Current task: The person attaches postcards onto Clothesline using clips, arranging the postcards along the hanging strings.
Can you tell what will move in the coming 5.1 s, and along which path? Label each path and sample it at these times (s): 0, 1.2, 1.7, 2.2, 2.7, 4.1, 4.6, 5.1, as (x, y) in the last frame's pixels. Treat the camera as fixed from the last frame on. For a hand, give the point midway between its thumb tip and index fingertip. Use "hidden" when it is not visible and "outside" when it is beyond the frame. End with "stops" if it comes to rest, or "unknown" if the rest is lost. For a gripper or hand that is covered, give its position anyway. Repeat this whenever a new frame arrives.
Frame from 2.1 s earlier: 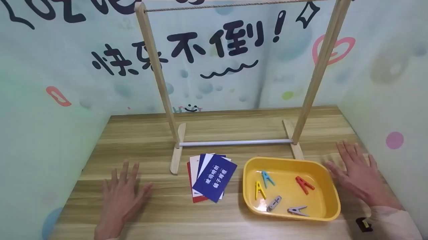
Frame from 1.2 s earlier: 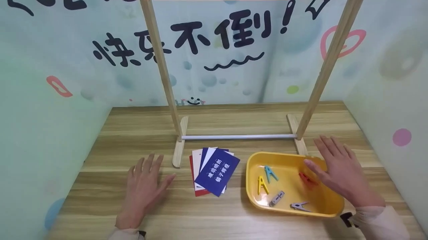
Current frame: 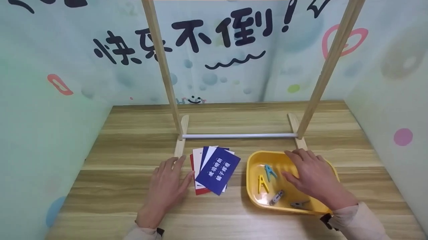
dark blue postcard with large Chinese characters: (218, 171) (218, 171) (218, 171) (218, 170) (218, 171) (215, 166) (218, 160) (215, 147)
light blue clip: (270, 173) (270, 173) (270, 173) (268, 170) (268, 171) (259, 164) (259, 160) (263, 146)
left hand: (187, 159) (205, 168) (207, 171) (209, 169) (207, 168) (204, 163) (205, 159) (205, 150)
right hand: (282, 157) (273, 171) (274, 172) (272, 174) (271, 171) (261, 161) (257, 155) (261, 139)

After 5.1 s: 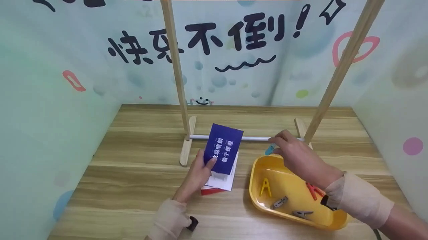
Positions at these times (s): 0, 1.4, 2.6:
dark blue postcard with large Chinese characters: (223, 149) (209, 92) (200, 63)
light blue clip: (271, 149) (249, 100) (229, 15)
left hand: (212, 151) (202, 99) (195, 71)
right hand: (270, 143) (248, 93) outside

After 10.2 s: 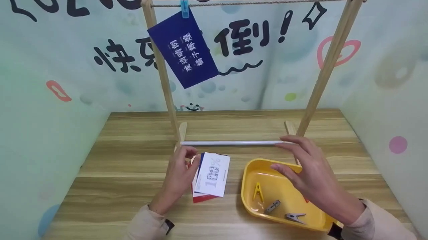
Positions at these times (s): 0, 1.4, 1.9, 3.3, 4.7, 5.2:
red clip: (304, 192) (304, 192) (304, 192) (303, 189) (294, 181) (291, 175)
left hand: (198, 150) (200, 168) stops
right hand: (273, 152) (295, 167) (296, 172) (301, 187) (292, 177) (290, 171)

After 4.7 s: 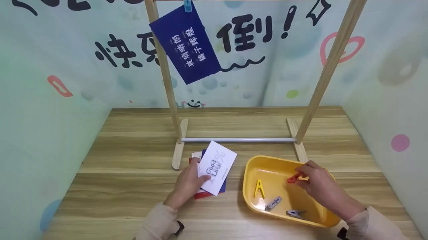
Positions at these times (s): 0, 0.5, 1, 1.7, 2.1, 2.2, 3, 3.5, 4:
white Good Luck postcard: (216, 167) (215, 166) (214, 160) (214, 140) (207, 128) (203, 123) (199, 95) (197, 79) (197, 71)
red clip: (296, 177) (294, 171) (289, 168) (289, 153) (291, 139) (292, 134) (288, 92) (279, 59) (273, 31)
left hand: (205, 165) (203, 163) (204, 158) (205, 141) (198, 128) (195, 124) (192, 100) (192, 86) (192, 80)
right hand: (294, 174) (291, 168) (289, 165) (290, 148) (294, 134) (295, 129) (289, 83) (282, 49) (277, 21)

